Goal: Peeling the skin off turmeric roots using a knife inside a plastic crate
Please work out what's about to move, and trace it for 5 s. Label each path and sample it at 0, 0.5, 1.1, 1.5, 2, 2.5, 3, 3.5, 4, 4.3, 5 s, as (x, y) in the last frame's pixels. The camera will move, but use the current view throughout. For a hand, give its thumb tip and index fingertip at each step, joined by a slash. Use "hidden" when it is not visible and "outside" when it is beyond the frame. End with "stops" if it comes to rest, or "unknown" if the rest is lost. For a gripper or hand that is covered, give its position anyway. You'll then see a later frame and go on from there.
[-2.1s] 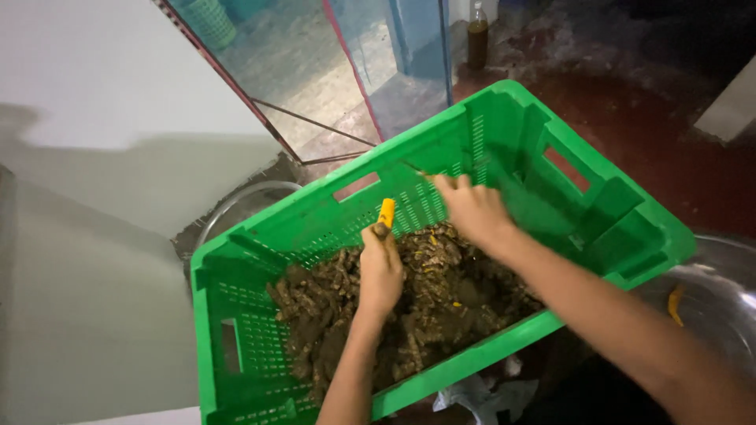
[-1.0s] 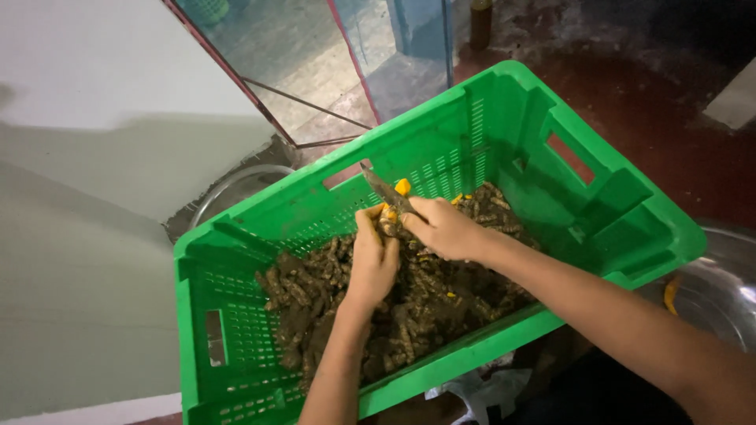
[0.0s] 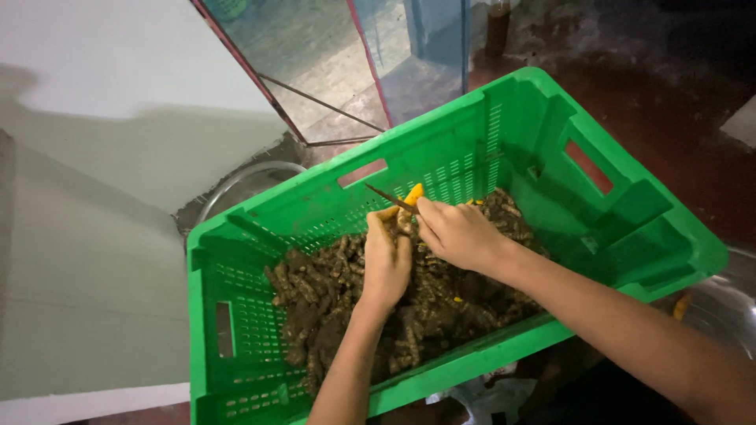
small kitchen knife: (410, 208) (416, 195) (443, 167) (396, 214) (393, 208) (414, 172) (389, 214) (413, 186) (383, 216) (385, 210) (407, 192)
partly peeled turmeric root: (408, 208) (410, 206) (401, 201) (396, 200) (388, 199) (394, 200) (388, 199) (385, 200) (374, 199) (377, 202) (386, 201)
left hand: (401, 236)/(397, 212) (404, 233)/(398, 212) (404, 223)/(402, 210) (392, 218)/(393, 215) (395, 224)/(389, 220) (391, 221)/(379, 209) (390, 221)/(369, 215) (389, 219)/(369, 198) (370, 226)/(355, 216) (370, 217)/(361, 209) (387, 220)/(383, 203)
right hand: (417, 223)/(419, 213) (421, 211)/(424, 198) (446, 187)/(453, 169) (416, 218)/(414, 209) (421, 218)/(416, 211) (434, 183)/(436, 186) (414, 214)/(416, 213) (432, 194)/(433, 195) (412, 221)/(407, 216) (415, 207)/(411, 207) (426, 202)/(416, 197)

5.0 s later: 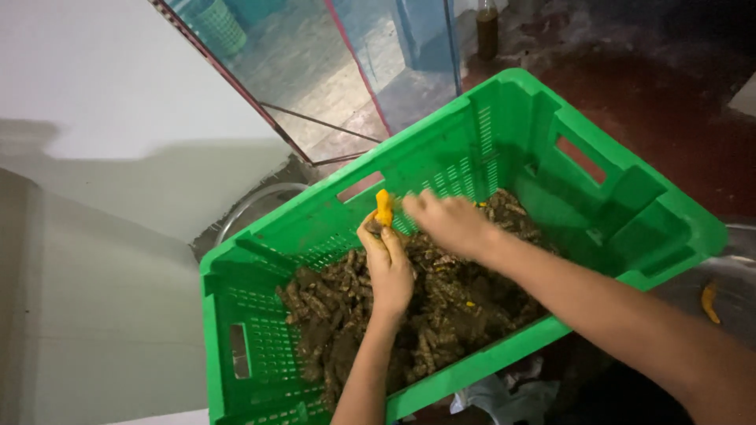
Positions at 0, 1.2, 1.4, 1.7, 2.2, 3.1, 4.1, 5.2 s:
small kitchen knife: (404, 203) (406, 181) (407, 198) (402, 201) (397, 216) (404, 211) (401, 223) (413, 192)
left hand: (385, 233)/(380, 217) (381, 223)/(382, 245) (370, 217)/(379, 239) (397, 219)/(392, 214) (394, 220)/(391, 209) (392, 225)/(403, 232) (402, 230)/(402, 218) (390, 222)/(384, 218)
right hand: (424, 212)/(414, 207) (405, 206)/(402, 185) (404, 217)/(408, 211) (400, 216)/(399, 221) (415, 224)/(416, 213) (422, 216)/(422, 202) (417, 228)/(413, 213) (433, 207)/(436, 194)

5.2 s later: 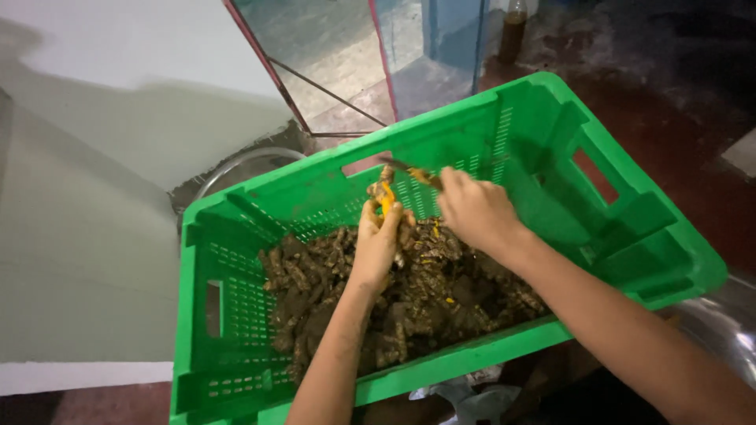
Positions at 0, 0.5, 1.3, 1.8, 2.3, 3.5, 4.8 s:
small kitchen knife: (426, 178) (405, 208) (419, 189) (410, 212) (421, 180) (406, 207) (445, 189)
partly peeled turmeric root: (385, 197) (395, 192) (403, 202) (402, 203) (411, 205) (396, 214) (403, 225)
left hand: (399, 205)/(393, 199) (401, 209)/(405, 207) (409, 218)/(405, 208) (408, 216)/(409, 208) (418, 220)/(425, 208) (407, 227)/(408, 219) (408, 226)/(410, 230)
right hand: (444, 198)/(449, 185) (426, 215)/(427, 203) (427, 208)/(433, 222) (429, 220)/(429, 209) (444, 190)/(445, 188) (430, 199)/(432, 198) (458, 198)/(460, 193)

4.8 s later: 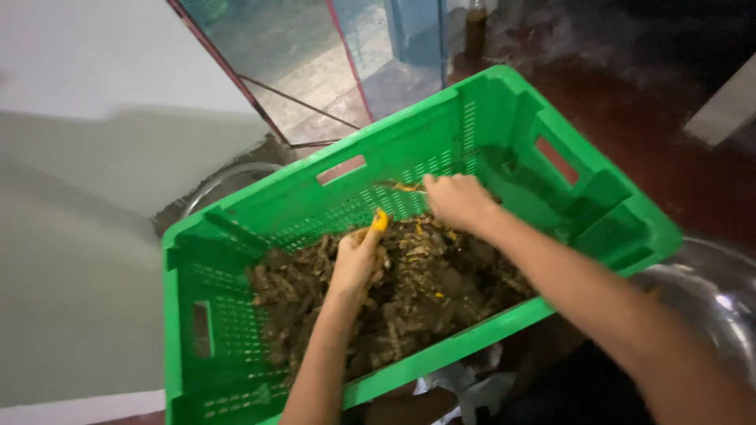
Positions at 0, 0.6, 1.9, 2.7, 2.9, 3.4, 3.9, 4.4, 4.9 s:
small kitchen knife: (416, 189) (387, 213) (375, 209) (379, 193) (378, 193) (376, 193) (378, 201) (375, 200) (376, 192)
partly peeled turmeric root: (377, 228) (379, 220) (371, 223) (365, 217) (366, 218) (369, 218) (371, 222) (368, 221) (368, 216)
left hand: (381, 229)/(385, 233) (377, 223)/(377, 222) (377, 217)/(374, 225) (360, 211)/(360, 199) (361, 213)/(367, 197) (368, 213)/(360, 195) (373, 217)/(371, 199) (375, 217)/(370, 201) (374, 212)/(371, 192)
right hand: (429, 196)/(431, 191) (397, 232)/(393, 228) (397, 218)/(385, 200) (395, 209)/(394, 211) (393, 205)/(398, 212) (389, 203)/(401, 212) (391, 211)/(401, 215) (390, 212)/(400, 213) (385, 203)/(394, 208)

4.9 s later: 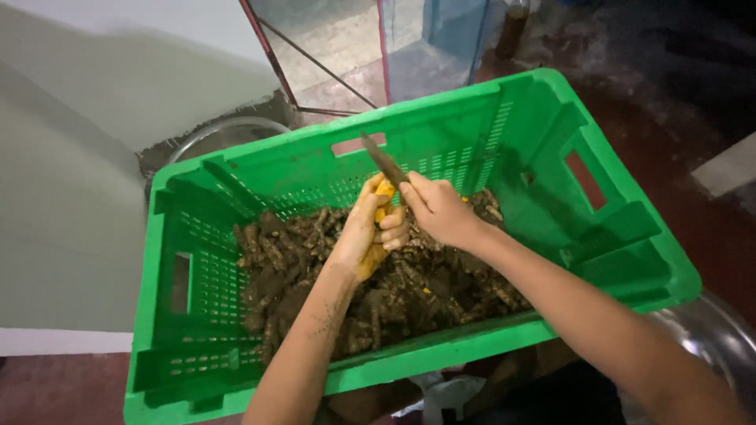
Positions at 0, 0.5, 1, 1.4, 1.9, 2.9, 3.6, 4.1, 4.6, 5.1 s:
small kitchen knife: (396, 175) (386, 180) (412, 157) (403, 177) (388, 204) (392, 201) (446, 180) (384, 202) (387, 200) (394, 205)
partly peeled turmeric root: (384, 198) (382, 196) (385, 197) (380, 194) (376, 211) (381, 214) (381, 221) (381, 215) (380, 215) (386, 217)
left hand: (392, 196)/(392, 174) (390, 194)/(389, 174) (395, 197)/(391, 159) (392, 198)/(384, 172) (366, 193)/(378, 193) (374, 193)/(388, 203) (368, 200)/(382, 211) (377, 196)/(384, 211) (381, 200)/(389, 211) (386, 206)/(394, 213)
right hand: (403, 188)/(411, 195) (408, 197)/(407, 196) (417, 173)/(410, 179) (413, 189)/(421, 190) (410, 210)/(413, 208) (415, 212)/(414, 218) (456, 202)/(464, 193) (402, 215)/(406, 211) (410, 201)/(412, 206) (415, 206)/(417, 212)

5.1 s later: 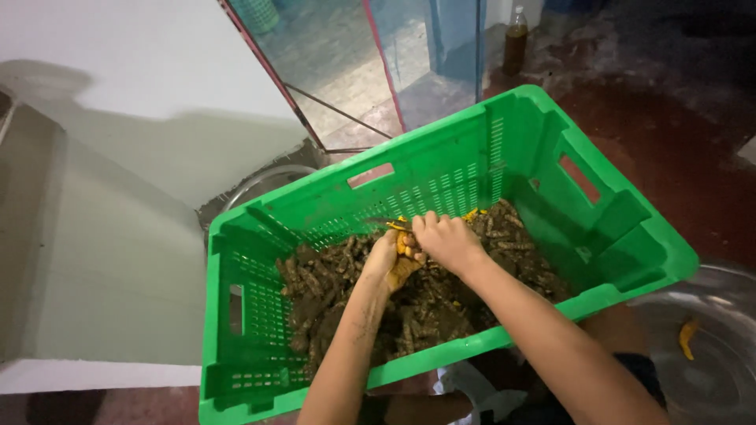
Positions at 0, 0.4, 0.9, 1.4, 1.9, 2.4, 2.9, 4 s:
small kitchen knife: (405, 227) (453, 205) (415, 211) (405, 224) (407, 223) (433, 190) (418, 215) (421, 200)
partly peeled turmeric root: (402, 238) (387, 244) (392, 227) (397, 221) (398, 223) (403, 223) (403, 213) (406, 218)
left hand: (401, 229)/(408, 234) (384, 229)/(396, 236) (402, 224)/(392, 218) (404, 230)/(400, 215) (409, 231)/(406, 226) (408, 225)/(406, 221) (399, 217)/(407, 214) (398, 221)/(408, 222)
right hand: (424, 225)/(427, 230) (468, 216)/(470, 219) (423, 218)/(429, 216) (416, 230)/(420, 225) (422, 229)/(424, 221) (435, 204)/(447, 201) (424, 224)/(432, 219) (424, 214)/(431, 203)

